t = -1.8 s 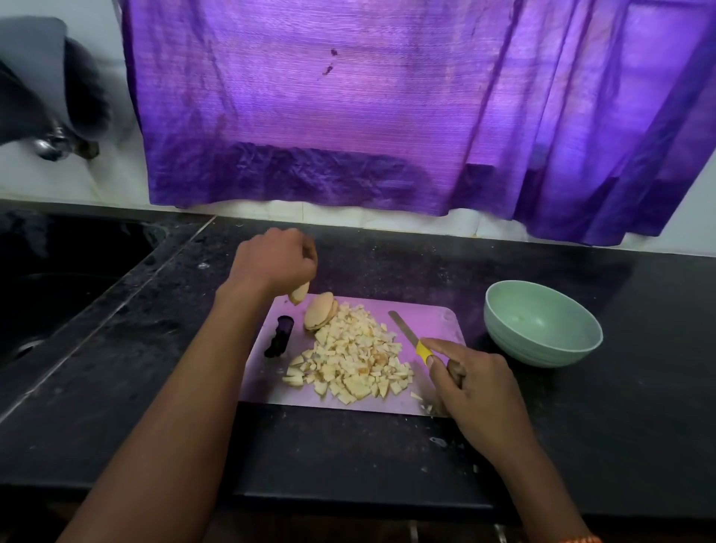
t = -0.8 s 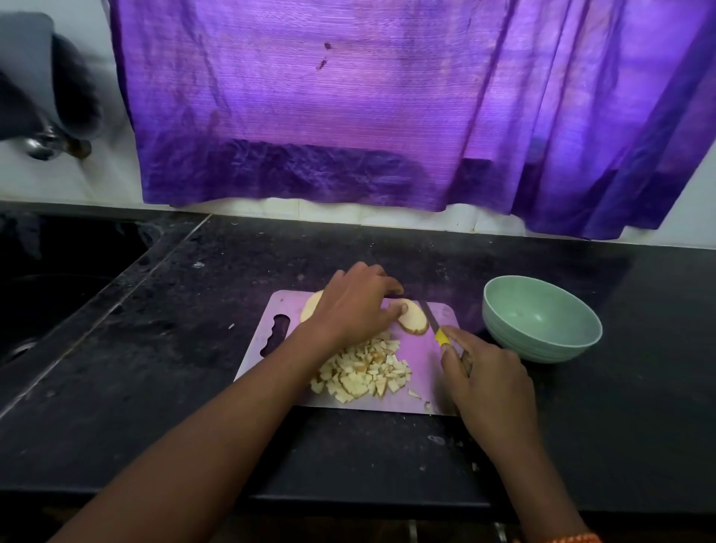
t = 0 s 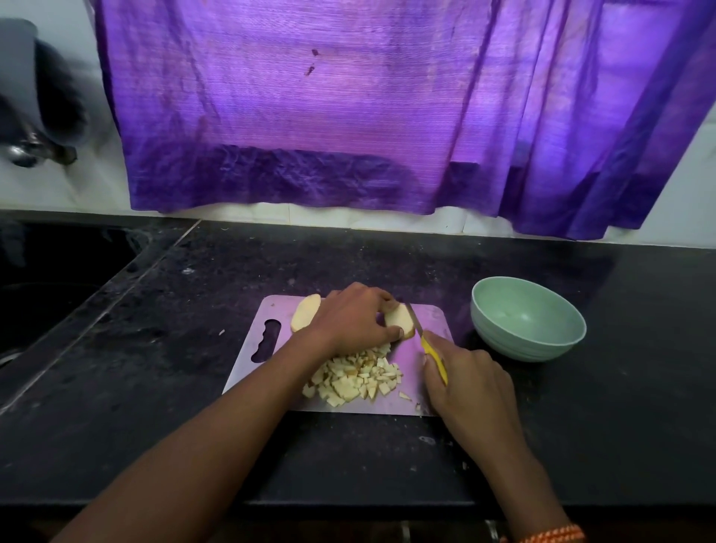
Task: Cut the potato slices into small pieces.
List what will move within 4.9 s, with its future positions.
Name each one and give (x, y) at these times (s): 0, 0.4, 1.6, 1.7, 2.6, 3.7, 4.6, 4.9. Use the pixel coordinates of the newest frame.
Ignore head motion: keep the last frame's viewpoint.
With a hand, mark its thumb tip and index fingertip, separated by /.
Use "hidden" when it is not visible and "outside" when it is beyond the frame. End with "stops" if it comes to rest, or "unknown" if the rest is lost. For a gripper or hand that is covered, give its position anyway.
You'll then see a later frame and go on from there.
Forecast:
yellow-handled knife: (425, 343) (427, 340) (427, 355) (430, 364) (414, 339) (416, 333) (421, 353) (430, 356)
right hand: (428, 353)/(421, 325) (429, 350)/(422, 316) (428, 363)/(423, 329) (430, 374)/(425, 338) (416, 343)/(410, 323) (418, 338)/(414, 311) (421, 357)/(421, 329) (430, 366)/(429, 332)

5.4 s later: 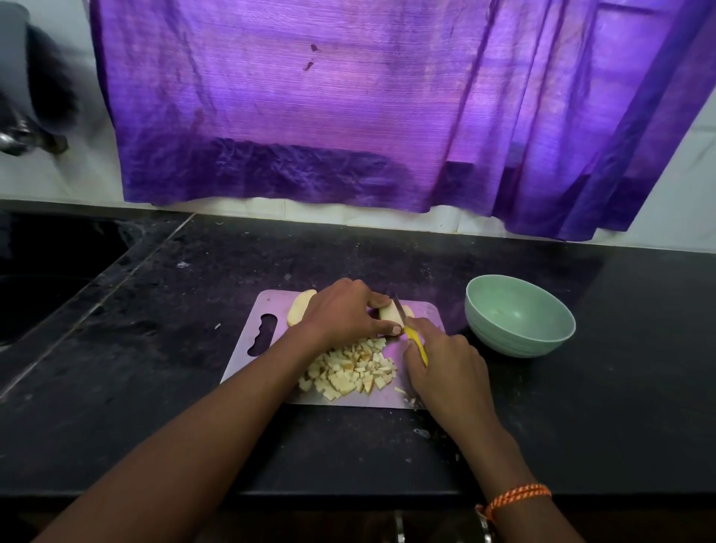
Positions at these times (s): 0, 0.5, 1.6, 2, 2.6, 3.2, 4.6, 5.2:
yellow-handled knife: (408, 329) (408, 330) (415, 351) (419, 344) (405, 333) (420, 355) (410, 342) (419, 360)
left hand: (401, 328)/(387, 298) (401, 326)/(386, 296) (398, 324)/(385, 294) (400, 324)/(385, 295) (397, 323)/(383, 303) (396, 323)/(381, 302) (393, 322)/(378, 300) (399, 309)/(366, 320)
right hand: (411, 333)/(410, 304) (412, 333)/(412, 305) (414, 355)/(414, 326) (420, 353)/(418, 321) (406, 334)/(400, 314) (420, 359)/(417, 330) (409, 347)/(408, 324) (418, 370)/(418, 340)

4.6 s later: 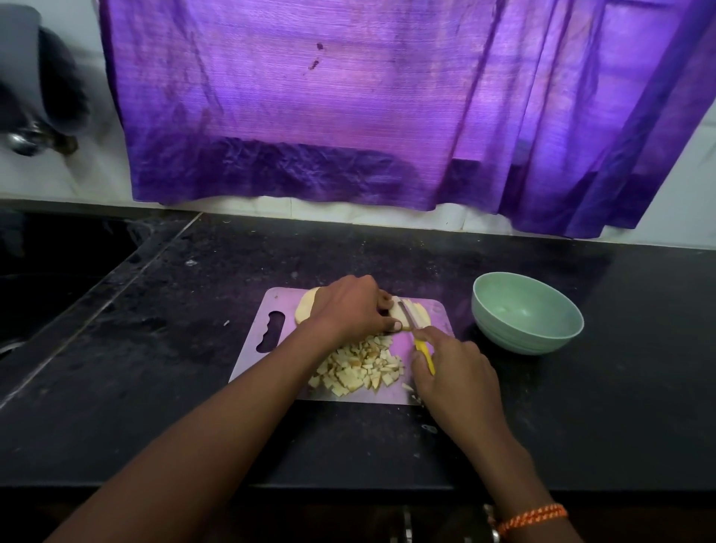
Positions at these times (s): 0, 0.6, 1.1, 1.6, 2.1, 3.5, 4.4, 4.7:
yellow-handled knife: (417, 339) (427, 357) (431, 360) (435, 350) (429, 360) (410, 327) (424, 354) (422, 336)
left hand: (399, 320)/(385, 298) (405, 307)/(373, 318) (406, 313)/(395, 293) (401, 312)/(400, 302) (402, 315)/(395, 299) (400, 311)/(392, 296) (400, 310)/(389, 298) (394, 304)/(388, 296)
right hand: (416, 345)/(415, 322) (426, 367)/(425, 338) (429, 369)/(428, 342) (437, 365)/(431, 334) (428, 372)/(426, 342) (410, 331)/(408, 310) (424, 361)/(422, 329) (422, 347)/(422, 317)

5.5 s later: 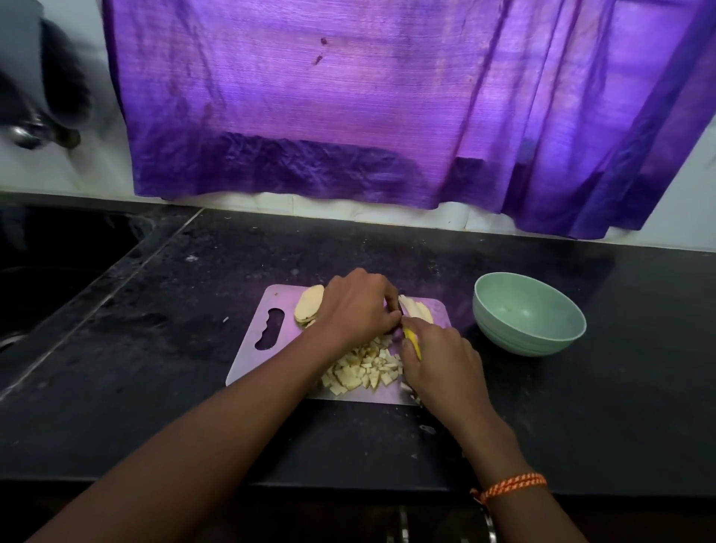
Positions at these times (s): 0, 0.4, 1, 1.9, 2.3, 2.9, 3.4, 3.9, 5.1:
yellow-handled knife: (407, 330) (418, 350) (409, 330) (418, 354) (426, 345) (442, 336) (448, 336) (448, 335) (441, 337)
left hand: (399, 307)/(392, 310) (401, 309)/(391, 312) (386, 292)/(381, 294) (399, 305)/(395, 304) (392, 305)/(386, 305) (395, 303)/(404, 294) (385, 312)/(435, 301) (419, 312)/(419, 291) (381, 302)/(386, 300)
right hand: (406, 329)/(399, 315) (417, 355)/(416, 323) (411, 337)/(407, 307) (417, 362)/(415, 333) (429, 360)/(424, 328) (443, 345)/(437, 322) (447, 345)/(442, 324) (448, 344)/(442, 319) (439, 343)/(435, 316)

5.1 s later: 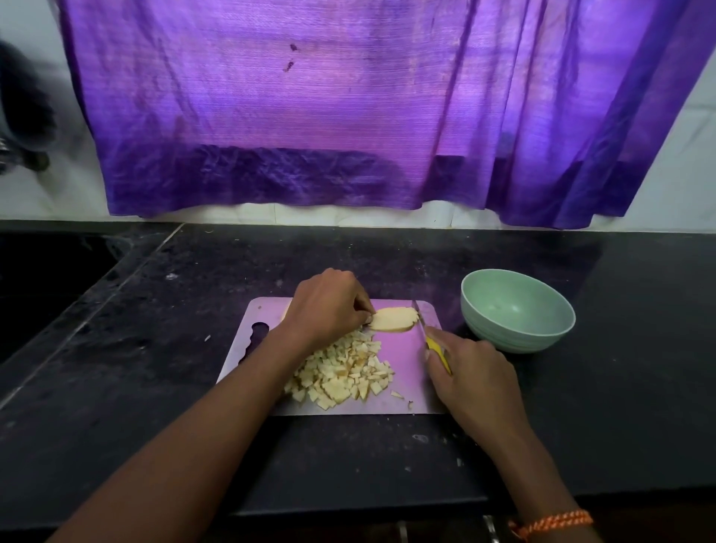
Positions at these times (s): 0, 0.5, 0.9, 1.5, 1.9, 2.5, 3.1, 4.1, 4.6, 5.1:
yellow-handled knife: (430, 340) (429, 340) (430, 339) (434, 332) (427, 339) (426, 345) (434, 347) (416, 352) (421, 358) (406, 339)
left hand: (368, 308)/(373, 305) (383, 320)/(372, 317) (386, 310)/(377, 306) (393, 314)/(382, 294) (401, 316)/(390, 294) (399, 315)/(383, 297) (396, 312)/(384, 292) (398, 314)/(379, 300) (394, 308)/(378, 294) (397, 314)/(377, 300)
right hand: (428, 347)/(423, 319) (430, 349)/(424, 319) (431, 348)/(426, 319) (433, 341)/(428, 303) (428, 345)/(422, 316) (426, 352)/(419, 325) (436, 361)/(428, 324) (417, 356)/(411, 327) (422, 366)/(416, 332) (411, 344)/(404, 313)

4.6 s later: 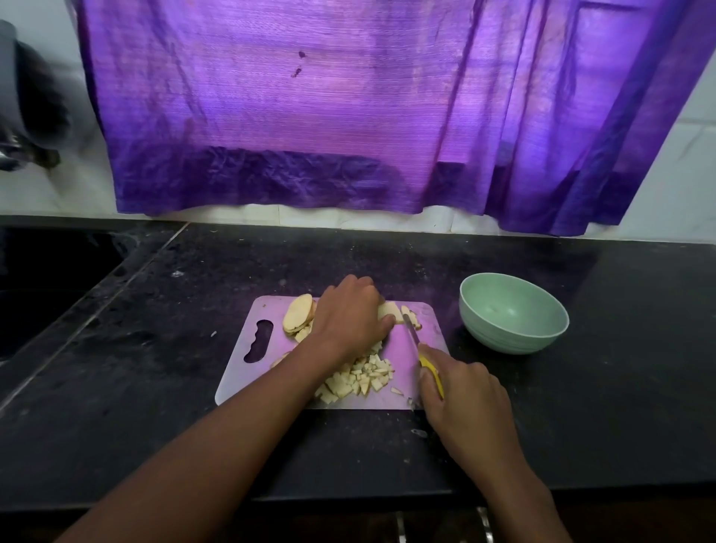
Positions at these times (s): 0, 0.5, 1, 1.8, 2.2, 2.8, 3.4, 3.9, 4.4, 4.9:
yellow-handled knife: (421, 356) (406, 338) (409, 345) (404, 332) (397, 339) (411, 357) (403, 335) (394, 338) (406, 362) (400, 327)
left hand: (395, 309)/(379, 295) (397, 314)/(378, 300) (393, 310)/(375, 302) (384, 304)/(377, 298) (389, 312)/(377, 303) (396, 310)/(376, 300) (373, 298)/(371, 297) (387, 311)/(374, 304) (387, 309)/(372, 301) (375, 302)/(367, 302)
right hand: (422, 364)/(416, 332) (411, 343)/(404, 313) (411, 351)/(406, 325) (405, 338)/(400, 308) (402, 341)/(392, 327) (408, 367)/(401, 337) (404, 343)/(397, 317) (394, 338)/(387, 319) (410, 369)/(402, 338) (399, 336)/(395, 308)

